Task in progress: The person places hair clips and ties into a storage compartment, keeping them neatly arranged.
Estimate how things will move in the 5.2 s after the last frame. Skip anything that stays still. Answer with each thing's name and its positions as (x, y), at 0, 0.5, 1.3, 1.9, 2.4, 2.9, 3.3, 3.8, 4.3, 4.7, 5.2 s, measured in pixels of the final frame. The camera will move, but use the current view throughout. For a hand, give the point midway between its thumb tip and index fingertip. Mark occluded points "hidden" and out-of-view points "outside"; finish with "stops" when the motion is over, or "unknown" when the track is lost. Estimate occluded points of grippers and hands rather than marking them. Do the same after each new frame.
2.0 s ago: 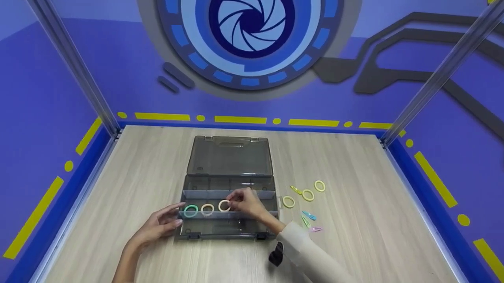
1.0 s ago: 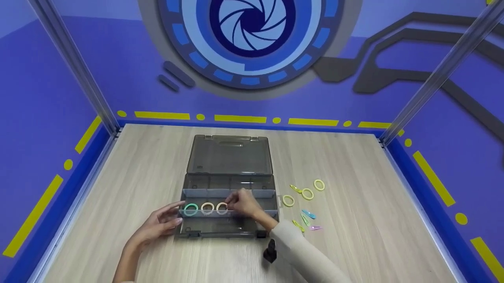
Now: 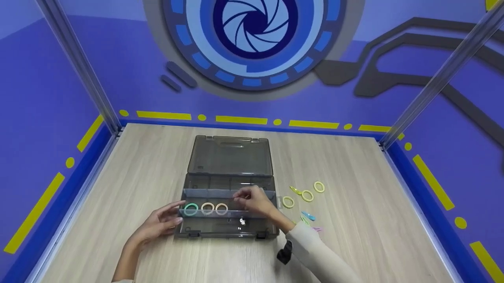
yellow hair tie: (287, 202) (287, 202) (287, 202) (287, 202) (287, 202) (288, 202) (289, 203) (293, 201) (289, 194) (284, 193) (275, 194)
right hand: (238, 202) (255, 195) (290, 188) (300, 196) (296, 203) (295, 203) (294, 203) (300, 200) (294, 195) (290, 194) (281, 196)

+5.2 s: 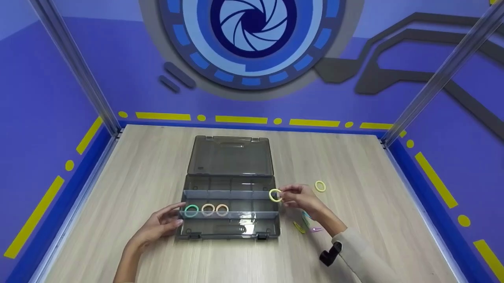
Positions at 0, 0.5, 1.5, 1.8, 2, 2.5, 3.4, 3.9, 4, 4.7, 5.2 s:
yellow hair tie: (276, 195) (265, 200) (248, 203) (244, 204) (242, 204) (238, 207) stops
right hand: (282, 196) (272, 201) (255, 204) (251, 204) (250, 205) (246, 208) (247, 206) (273, 195) (280, 193) (318, 195) (316, 196)

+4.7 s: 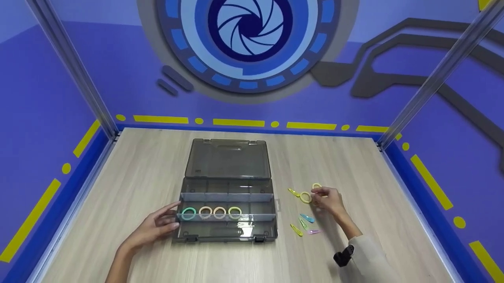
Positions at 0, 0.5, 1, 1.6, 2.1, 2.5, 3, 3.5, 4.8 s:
yellow hair tie: (306, 197) (306, 197) (306, 199) (308, 198) (300, 194) (292, 194) (278, 197) (270, 200) (251, 208)
right hand: (315, 197) (313, 199) (312, 201) (314, 199) (306, 194) (297, 194) (284, 196) (276, 200) (257, 207)

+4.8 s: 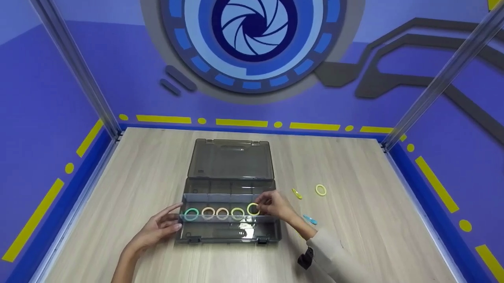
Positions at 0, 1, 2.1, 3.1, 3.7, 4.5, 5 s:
right hand: (260, 208) (259, 211) (288, 198) (327, 195) stops

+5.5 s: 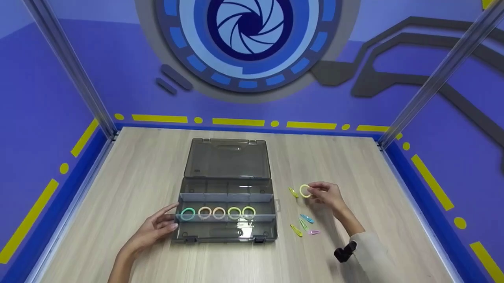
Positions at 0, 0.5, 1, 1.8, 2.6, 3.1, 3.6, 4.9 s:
yellow hair tie: (306, 191) (286, 191) (271, 199) (261, 208) stops
right hand: (311, 190) (292, 191) (277, 198) (266, 205) (263, 207) (269, 207) (290, 213) (297, 228)

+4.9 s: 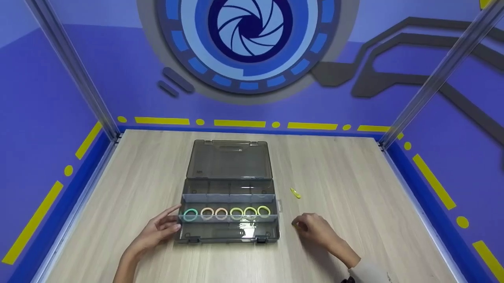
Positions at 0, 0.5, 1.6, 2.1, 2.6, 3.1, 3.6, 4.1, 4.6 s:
yellow snap hair clip: (297, 226) (294, 217) (262, 195) (245, 185) (230, 180) (214, 181) (206, 187) (202, 192) (203, 195)
right hand: (299, 228) (298, 220) (264, 196) (248, 186) (233, 182) (218, 183) (211, 189) (208, 193) (208, 196)

